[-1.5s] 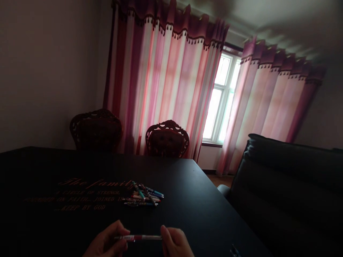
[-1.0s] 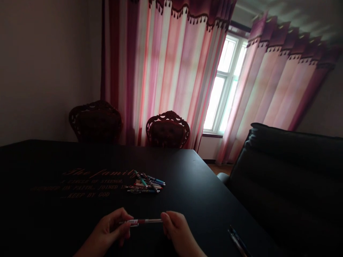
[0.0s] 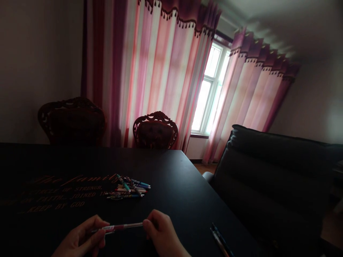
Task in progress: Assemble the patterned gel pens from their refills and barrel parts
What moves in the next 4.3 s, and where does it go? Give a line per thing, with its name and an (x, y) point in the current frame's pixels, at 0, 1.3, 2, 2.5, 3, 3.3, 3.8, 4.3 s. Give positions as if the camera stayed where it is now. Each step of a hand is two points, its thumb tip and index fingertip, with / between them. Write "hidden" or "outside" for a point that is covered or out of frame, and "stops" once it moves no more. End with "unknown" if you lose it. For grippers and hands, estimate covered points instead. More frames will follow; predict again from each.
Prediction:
pink patterned clear pen barrel: (109, 229) (106, 228) (115, 229) (111, 241) (117, 237) stops
red gel refill: (120, 227) (122, 224) (130, 233) (123, 237) (126, 240) stops
silver pen tip section: (134, 226) (141, 221) (145, 221) (144, 224) (152, 219) (148, 229) (150, 230) (144, 241)
left hand: (110, 229)/(110, 232) (110, 225)/(110, 230) (110, 237)/(113, 230) (111, 245)/(112, 243) (110, 248)/(116, 238) (111, 246)/(117, 238) (111, 246)/(116, 238) (112, 246)/(116, 235)
right hand: (141, 219)/(145, 230) (145, 224)/(145, 220) (149, 220)/(148, 218) (148, 223)/(146, 221) (150, 227)/(144, 224) (145, 239)/(142, 231) (141, 237)/(142, 235) (143, 247)/(136, 245)

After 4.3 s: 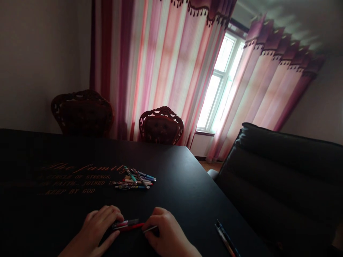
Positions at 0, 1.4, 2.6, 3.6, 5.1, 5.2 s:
silver pen tip section: (150, 229) (149, 229) (147, 217) (136, 228) (124, 240) (124, 241)
left hand: (121, 231)/(124, 221) (122, 229)/(125, 219) (120, 225)/(121, 223) (125, 239)/(125, 243) (124, 238)/(129, 238) (126, 241)/(130, 238)
right hand: (150, 235)/(143, 232) (147, 235)/(140, 232) (149, 221)/(147, 222) (125, 245)/(127, 247) (125, 243)/(130, 243) (123, 244)/(130, 242)

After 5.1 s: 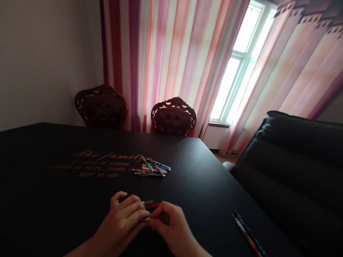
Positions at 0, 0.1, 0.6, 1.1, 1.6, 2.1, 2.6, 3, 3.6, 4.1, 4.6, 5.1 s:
pink patterned clear pen barrel: (147, 203) (147, 203) (146, 203) (147, 202) (143, 204) (143, 204) (143, 204) (143, 204) (140, 196) (141, 199) (141, 201) (139, 202)
red gel refill: (152, 206) (152, 206) (154, 208) (154, 208) (151, 194) (153, 196) (148, 203) (150, 196) (160, 192) (159, 195) (152, 198) (149, 200)
silver pen tip section: (146, 219) (146, 220) (174, 184) (175, 183) (174, 189) (172, 191) (160, 201) (164, 195) (175, 189) (173, 191) (168, 193) (162, 199)
left hand: (146, 217)/(150, 218) (148, 220)/(152, 218) (136, 210)/(140, 208) (141, 215)/(142, 216) (138, 203)/(135, 200) (140, 204)/(137, 202) (143, 209)/(139, 206) (142, 210)/(142, 191) (139, 198)/(136, 199) (140, 201)/(137, 203) (141, 203)/(139, 202) (142, 204)/(142, 203)
right hand: (147, 222)/(152, 222) (146, 222)/(152, 221) (183, 186)/(183, 188) (183, 186)/(179, 184) (182, 186)/(179, 187) (179, 187)/(177, 187) (168, 199)/(168, 199) (174, 193)/(172, 194) (183, 186)/(182, 187) (181, 187)/(180, 188) (177, 191)/(176, 189) (170, 195)/(171, 202)

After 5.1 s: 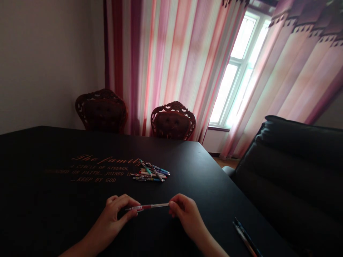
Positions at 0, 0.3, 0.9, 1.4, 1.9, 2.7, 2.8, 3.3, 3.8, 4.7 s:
silver pen tip section: (160, 206) (161, 210) (160, 208) (160, 209) (161, 207) (161, 205) (162, 203) (159, 208) (158, 207) (158, 213)
left hand: (140, 211)/(141, 210) (140, 214)/(141, 212) (139, 211)/(140, 210) (139, 212)/(140, 211) (140, 212)/(141, 210) (138, 210)/(142, 207) (135, 203)/(142, 200) (131, 203)/(140, 203) (131, 198)/(139, 200) (137, 207)/(142, 198)
right hand: (168, 202)/(170, 208) (169, 200)/(172, 223) (168, 204)/(171, 215) (168, 203)/(172, 215) (164, 212)/(164, 205) (168, 204)/(168, 214) (170, 201)/(168, 211) (167, 207)/(164, 216) (166, 207)/(163, 217) (167, 217)/(164, 214)

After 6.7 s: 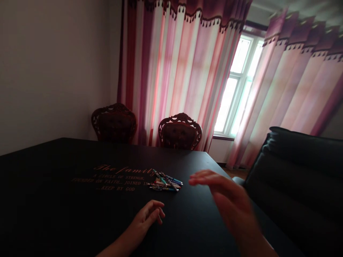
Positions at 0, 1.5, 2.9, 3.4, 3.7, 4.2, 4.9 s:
green patterned pen barrel: hidden (159, 211) (160, 210) (163, 215) (165, 213) (164, 214) (170, 210)
dark gel refill: hidden hidden (184, 211) (173, 214) (172, 215) (171, 208) (177, 212)
teal pen grip sleeve: (163, 181) (177, 210) (190, 205) (179, 212) (183, 208) (189, 198) (171, 230)
white and silver pen tip section: hidden (186, 209) (197, 199) (188, 208) (192, 203) (197, 194) (179, 222)
left hand: (161, 208)/(165, 207) (163, 208)/(159, 218) (160, 211)/(160, 209) (161, 218)/(162, 213) (159, 223)/(162, 222) (158, 223)/(160, 222) (172, 248)/(178, 223)
right hand: (193, 189)/(187, 181) (182, 208)/(184, 214) (193, 200)/(193, 200) (185, 211)/(183, 209) (189, 205)/(186, 204) (196, 193)/(191, 194) (178, 231)/(175, 223)

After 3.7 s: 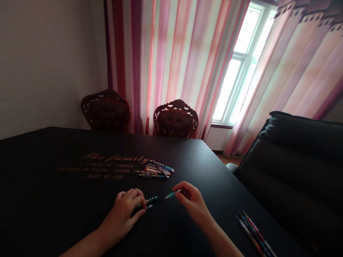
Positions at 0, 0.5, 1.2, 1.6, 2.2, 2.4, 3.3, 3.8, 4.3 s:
dark gel refill: (155, 203) (156, 196) (160, 200) stops
teal pen grip sleeve: (170, 196) (177, 186) (154, 217) (153, 226) (151, 233) (151, 233) (150, 214) (149, 219) (149, 206)
white and silver pen tip section: (178, 191) (184, 182) (161, 211) (159, 216) (158, 220) (158, 221) (163, 205) (166, 218) (162, 205)
left hand: (143, 211)/(146, 210) (142, 211)/(144, 210) (151, 237)/(160, 212) (152, 244)/(158, 221) (146, 241)/(154, 230) (144, 238)/(154, 231) (140, 216)/(146, 216) (145, 222)/(148, 214) (147, 209)/(146, 207)
right hand: (174, 193)/(172, 192) (183, 182)/(178, 182) (158, 221)/(157, 212) (156, 226)/(156, 217) (153, 230)/(153, 224) (154, 227)/(154, 225) (169, 200)/(169, 200) (176, 221)/(174, 208) (170, 209)/(172, 207)

